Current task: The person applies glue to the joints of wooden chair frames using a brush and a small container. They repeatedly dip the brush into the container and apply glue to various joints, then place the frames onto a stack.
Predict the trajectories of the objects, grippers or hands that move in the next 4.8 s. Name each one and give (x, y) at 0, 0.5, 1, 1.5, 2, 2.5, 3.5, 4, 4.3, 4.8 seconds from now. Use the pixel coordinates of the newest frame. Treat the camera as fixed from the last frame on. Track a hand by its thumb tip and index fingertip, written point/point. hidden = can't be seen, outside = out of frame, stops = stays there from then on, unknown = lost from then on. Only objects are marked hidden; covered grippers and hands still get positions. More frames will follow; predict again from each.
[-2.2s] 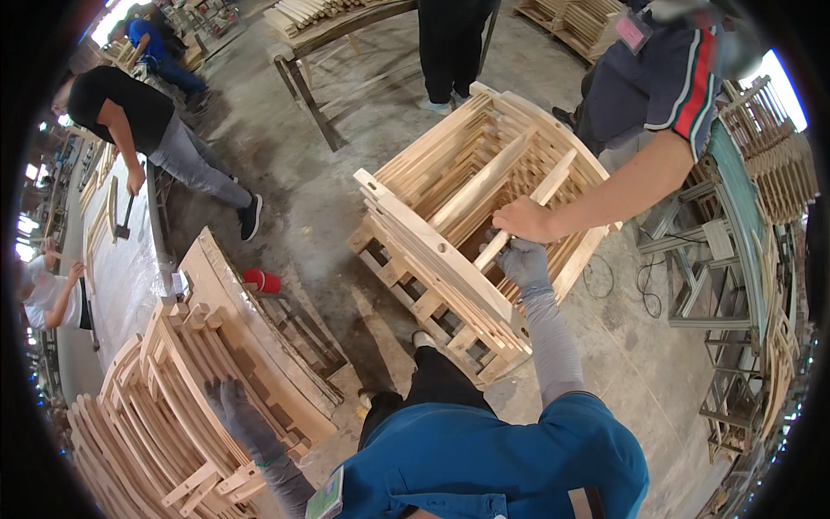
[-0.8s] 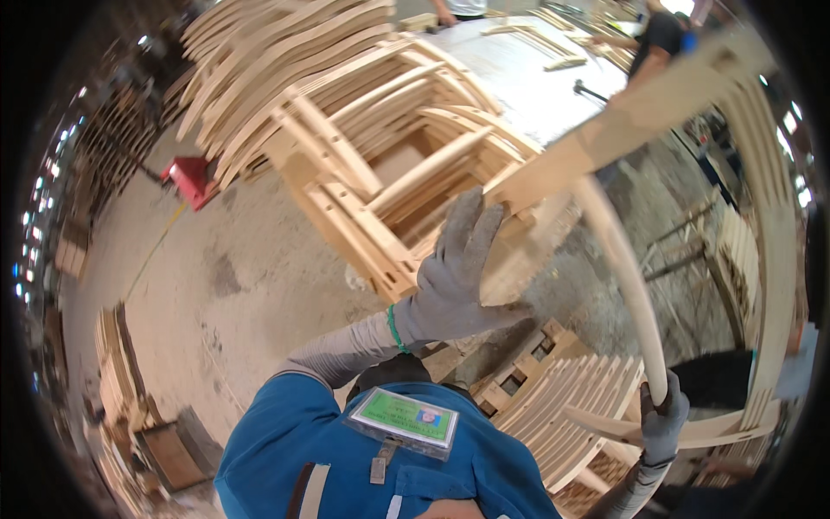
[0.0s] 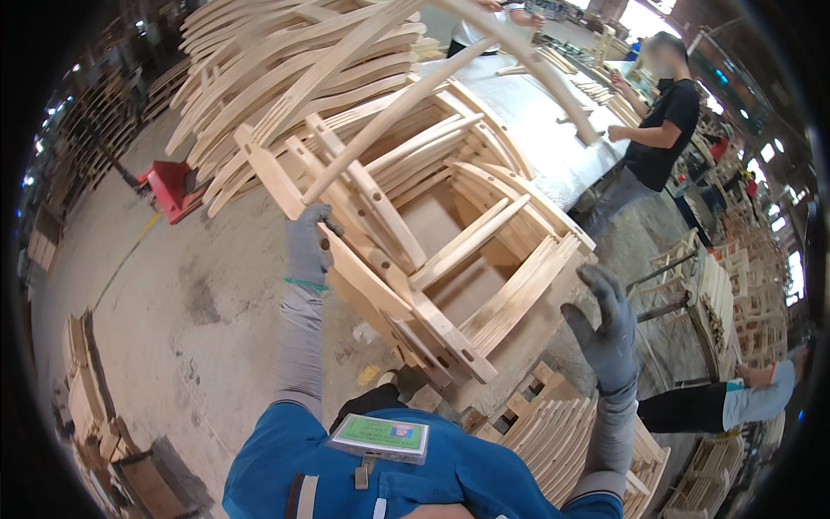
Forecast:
wooden chair frame with curved legs: (383, 119) (407, 134) stops
wooden chair frame with curved legs: hidden hidden (632, 472) (632, 472) (633, 476) (661, 462) (745, 300) (759, 289) (773, 297) (768, 326)
wooden chair frame with curved legs: hidden hidden (599, 511) (599, 511) (599, 511) (599, 511) outside outside outside outside
left hand: (323, 207)/(325, 209) (334, 169)/(346, 165) (413, 196)/(410, 172) (618, 346)/(621, 315) (627, 457)/(633, 445) (643, 457)/(639, 453) (657, 316)/(648, 283) (649, 320)/(640, 282) (662, 329)/(666, 291) (673, 345)/(693, 314)
right hand: (571, 308)/(583, 272) (584, 372)/(599, 356) (568, 434)/(582, 426) (593, 512)/(596, 514) outside outside outside (614, 518)/outside outside outside

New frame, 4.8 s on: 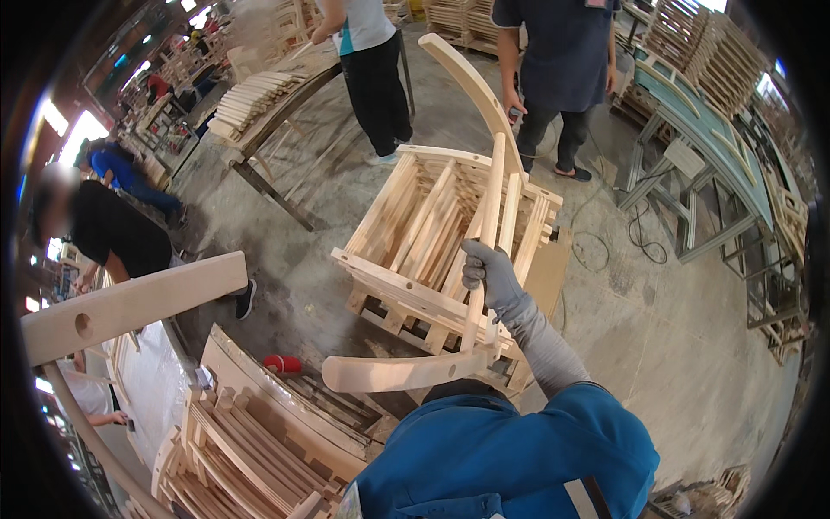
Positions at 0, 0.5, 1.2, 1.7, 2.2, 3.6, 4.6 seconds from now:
wooden chair frame with curved legs: (84, 428) hidden hidden hidden outside (233, 512) (231, 484)
wooden chair frame with curved legs: (488, 234) (417, 231) (209, 489) outside outside hidden hidden
left hand: (177, 501)/(157, 511) outside unknown
right hand: (469, 243)/(479, 251) (400, 250)/(406, 257) (214, 471)/(224, 461) (233, 515)/(240, 513) (223, 518)/(176, 502) (248, 492)/(257, 475) (303, 454)/(307, 438)

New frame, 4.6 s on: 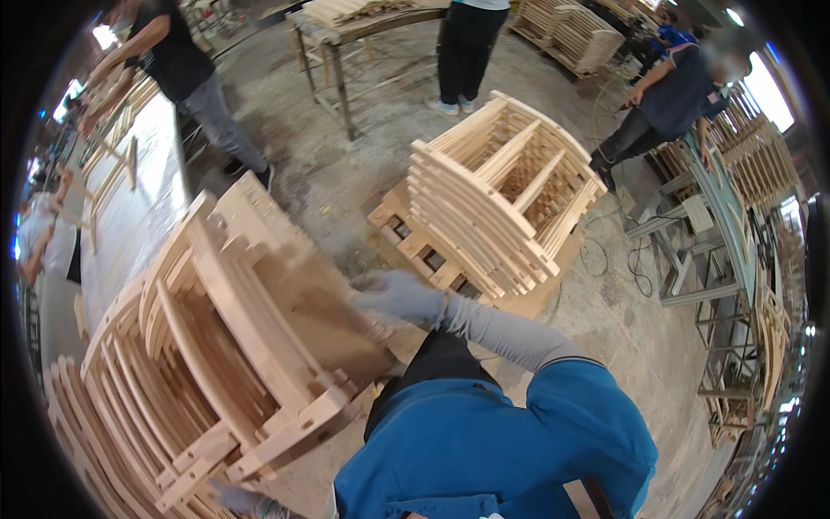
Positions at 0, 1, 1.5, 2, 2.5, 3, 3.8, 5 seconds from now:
wooden chair frame with curved legs: (503, 153) (490, 130) (402, 153) (247, 236) (164, 418) hidden hidden (123, 417)
wooden chair frame with curved legs: hidden (576, 146) (576, 146) (546, 183) (558, 176) (516, 234) (209, 353) (207, 346)
left hand: (212, 473)/(210, 474) (467, 180)/(448, 161) (375, 144)/(384, 163) (247, 166)/(291, 200) (198, 430)/(255, 465) outside unknown
right hand: (361, 300)/(360, 290) (468, 203)/(464, 209) (536, 161)/(532, 162) (520, 191)/(520, 197) (534, 179)/(537, 187) (486, 243)/(489, 256) (194, 363)/(217, 362) (193, 452)/(173, 436)

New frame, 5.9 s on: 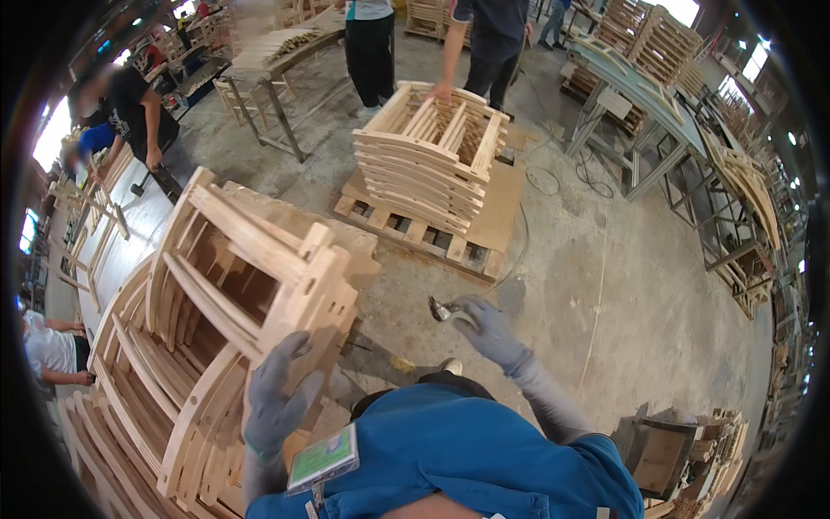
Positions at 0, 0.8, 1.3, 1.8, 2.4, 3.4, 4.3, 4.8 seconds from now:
wooden chair frame with curved legs: (415, 119) (415, 119) (415, 119) (419, 118) (409, 125) (322, 31) (64, 267) (119, 390)
wooden chair frame with curved legs: (454, 130) (454, 130) (454, 130) (454, 130) (454, 130) (512, 123) (575, 259) (522, 243)
left hand: (313, 375)/(298, 338) (516, 208)/(509, 186) (453, 111)/(445, 109) (426, 118)/(408, 117) (415, 128)/(410, 133) (330, 52)/(321, 56) (79, 247)/(62, 278) (123, 384)/(121, 395)
right hand: (456, 323)/(457, 305) (556, 278)/(558, 268) (507, 180)/(511, 175) (497, 171)/(503, 175) (490, 172)/(495, 176) (507, 130)/(511, 139) (535, 252)/(537, 261) (471, 248)/(465, 260)

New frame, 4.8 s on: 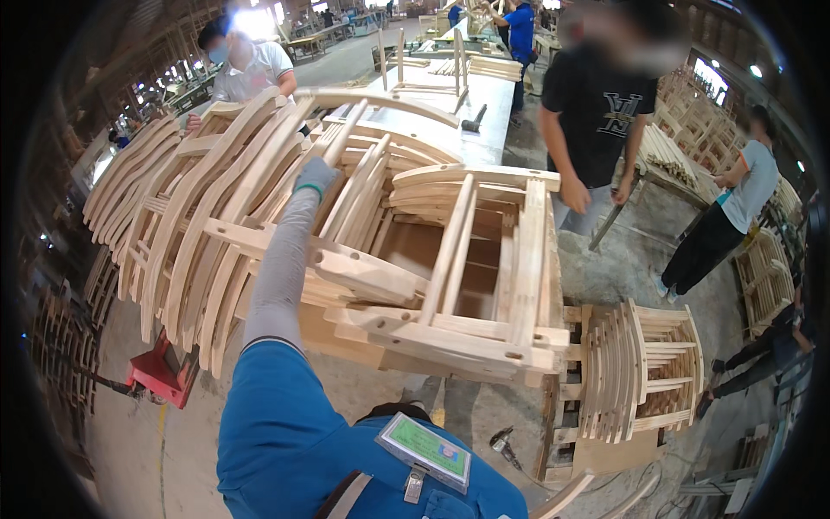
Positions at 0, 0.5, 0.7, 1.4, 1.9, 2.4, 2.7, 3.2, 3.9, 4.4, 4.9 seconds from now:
wooden chair frame with curved legs: (324, 162) (347, 183) stops
wooden chair frame with curved legs: (590, 500) (598, 509) outside (612, 382) (488, 235) (451, 228) (455, 233) (443, 220) stops
left hand: (333, 167)/(320, 166) (361, 185)/(350, 187) (369, 190)/(352, 177) (258, 311)/(253, 266) (183, 266)/(179, 239) (191, 252)/(193, 229) (226, 246)/(231, 217) (397, 331)/(403, 290) (423, 327)/(412, 286) (317, 366)/(316, 350) (288, 298)/(282, 296)
right hand: (576, 459)/(563, 457) (586, 514)/(572, 514) outside (555, 449)/(572, 442) (458, 235)/(481, 244) (424, 232)/(443, 240) (421, 233)/(441, 245) (451, 444)/(464, 440) (455, 474)/(459, 471) (375, 423)/(380, 423) (235, 312)/(242, 309)

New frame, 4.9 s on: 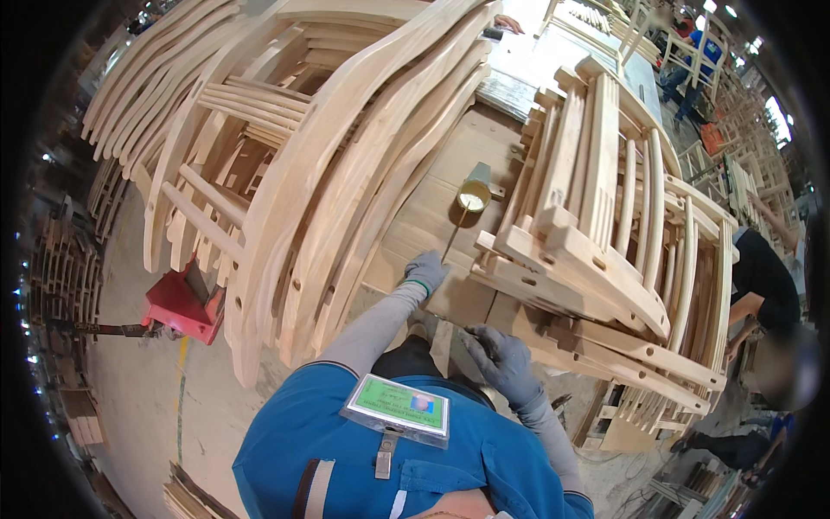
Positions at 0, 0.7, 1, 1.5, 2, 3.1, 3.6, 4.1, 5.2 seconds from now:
small glue container with flat handle: (473, 196) (473, 196) (480, 210) (458, 218) (388, 368) (212, 362) (202, 319) (200, 304) (185, 246)
thin wooden glue brush: (454, 236) (576, 190) (656, 274) (672, 345) (578, 453) (243, 369) (254, 328) (233, 302) (165, 279)
left hand: (455, 266)/(438, 257) (488, 158)/(498, 169) (499, 176)/(489, 157) (446, 196)/(452, 201) (354, 367)/(392, 353) (172, 333)/(196, 340) (168, 287)/(190, 298) (165, 273)/(188, 279) (158, 203)/(180, 214)
right hand: (477, 342)/(480, 333) (559, 232)/(563, 195) (663, 305)/(668, 291) (672, 382)/(680, 368) (603, 469)/(608, 462) (252, 387)/(254, 369) (244, 321)/(259, 320) (224, 289)/(240, 300) (161, 287)/(166, 273)

